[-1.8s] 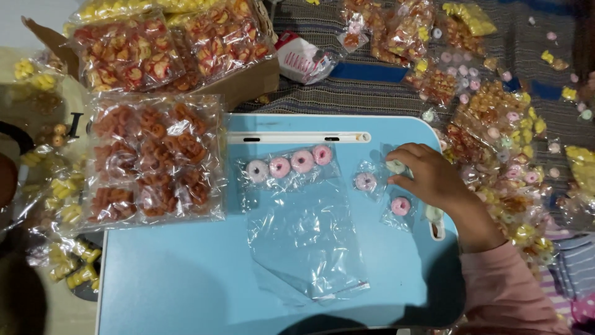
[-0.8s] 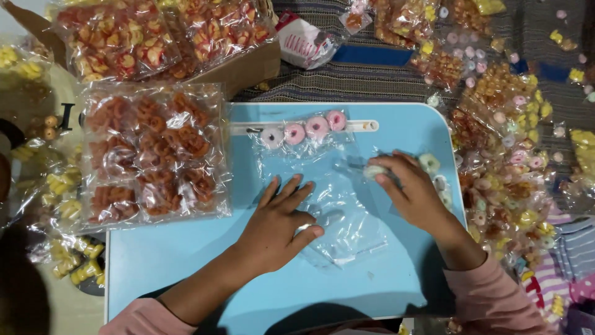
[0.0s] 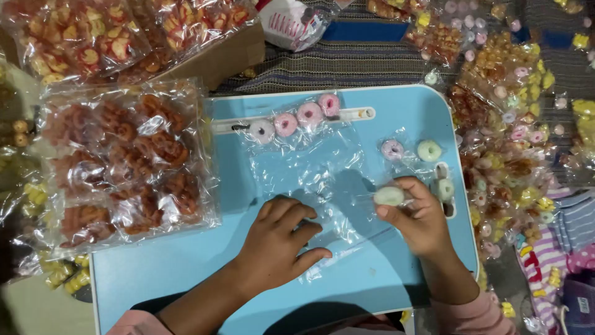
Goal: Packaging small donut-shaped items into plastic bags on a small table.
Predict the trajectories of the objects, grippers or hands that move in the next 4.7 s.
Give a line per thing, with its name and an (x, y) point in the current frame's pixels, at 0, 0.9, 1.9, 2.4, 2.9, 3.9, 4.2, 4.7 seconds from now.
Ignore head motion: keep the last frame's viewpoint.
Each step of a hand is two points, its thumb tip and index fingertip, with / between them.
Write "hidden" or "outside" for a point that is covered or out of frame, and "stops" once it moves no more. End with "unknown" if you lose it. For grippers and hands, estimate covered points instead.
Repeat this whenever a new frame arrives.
clear plastic bag with a row of donuts: (314, 177) (315, 174) (315, 181) (319, 193) (316, 203) (324, 219) stops
wrapped pale green donut: (389, 196) (442, 309) (333, 244) (328, 198) (327, 194) (325, 219) (324, 203) (339, 193)
left hand: (333, 256)/(319, 227) (313, 223)/(315, 196) (311, 235)/(314, 235) (332, 268)/(328, 271) (310, 225)/(299, 172) (321, 207)/(313, 178) (326, 216)/(316, 173) (328, 217)/(316, 167)
right hand: (375, 210)/(386, 192) (427, 268)/(423, 259) (343, 279)/(346, 272) (331, 248)/(326, 220) (317, 261)/(313, 218) (326, 270)/(325, 234) (324, 253)/(320, 227) (330, 247)/(335, 208)

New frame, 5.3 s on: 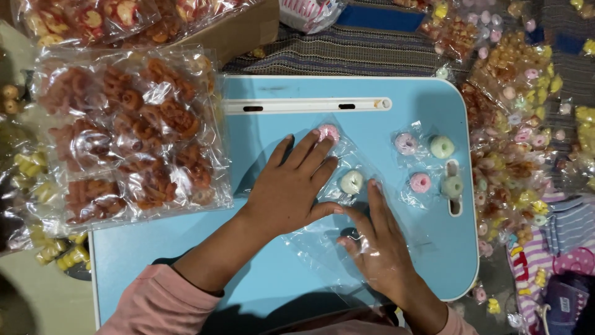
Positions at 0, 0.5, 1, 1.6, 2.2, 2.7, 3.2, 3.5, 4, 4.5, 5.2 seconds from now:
clear plastic bag with a row of donuts: (330, 209) (331, 210) (331, 208) (329, 207) (331, 209) (334, 206) (338, 207) (347, 205) (341, 198) (337, 195) (337, 195)
wrapped pale green donut: (351, 182) (345, 181) (344, 168) (345, 164) (347, 158) (352, 152) stops
wrapped pale green donut: (442, 146) (442, 146) (442, 146) (442, 146) (442, 146) (442, 146) (442, 146) (442, 146) (401, 191) (361, 200) (366, 205)
left hand: (345, 211)/(334, 158) (345, 212)/(339, 153) (343, 210)/(340, 147) (343, 207)/(341, 149) (342, 209)/(344, 156) (343, 210)/(346, 153) (339, 206)/(352, 150) (361, 234)/(365, 173) (367, 223)/(363, 177) (351, 202)/(346, 202) (344, 198)/(337, 207)
right hand: (341, 240)/(345, 205) (335, 241)/(353, 192) (320, 232)/(348, 182) (324, 234)/(331, 190) (334, 240)/(346, 192) (333, 241)/(341, 194) (406, 311)/(387, 281) (467, 156)/(476, 136) (399, 202)/(417, 154) (374, 190)/(374, 168) (409, 188)/(387, 151)

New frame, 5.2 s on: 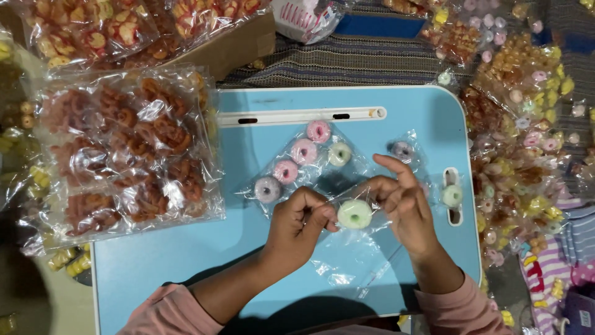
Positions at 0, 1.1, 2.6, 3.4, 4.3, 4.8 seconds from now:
clear plastic bag with a row of donuts: (325, 205) (329, 200) (328, 219) stops
wrapped pale green donut: (354, 215) (450, 221) (358, 236) (335, 209) (324, 190) (322, 191)
left hand: (330, 208)/(324, 218) (357, 293)/(349, 264) (329, 217)/(338, 212) (323, 218)/(324, 167) (320, 204)/(338, 179) (319, 212)/(337, 181)
right hand: (395, 199)/(377, 161) (481, 237)/(466, 220) (371, 261)/(368, 250) (346, 232)/(344, 223) (352, 229)/(340, 207) (349, 220)/(354, 179)

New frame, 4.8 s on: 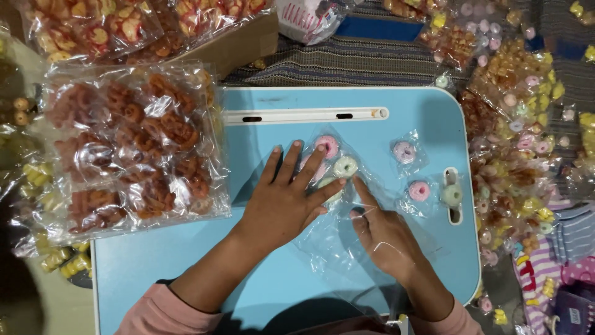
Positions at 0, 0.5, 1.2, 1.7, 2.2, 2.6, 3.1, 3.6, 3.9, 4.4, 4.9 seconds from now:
right hand: (355, 218)/(360, 177) (352, 225)/(356, 184) (352, 218)/(345, 182) (358, 224)/(343, 206) (361, 222)/(336, 206) (360, 238)/(343, 210) (412, 155)/(428, 110) (392, 154)/(397, 119) stops

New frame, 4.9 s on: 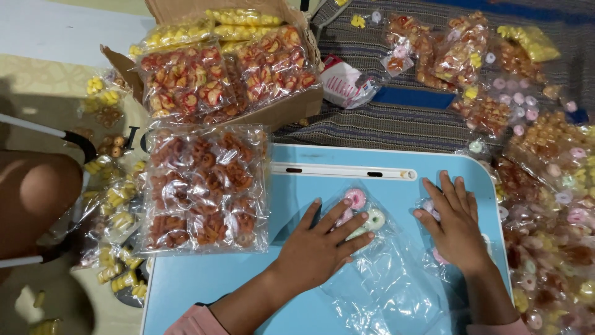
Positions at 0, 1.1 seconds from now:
wrapped lavender donut: (430, 210) (426, 266)
right hand: (420, 212)/(425, 181) (430, 281)/(434, 235)

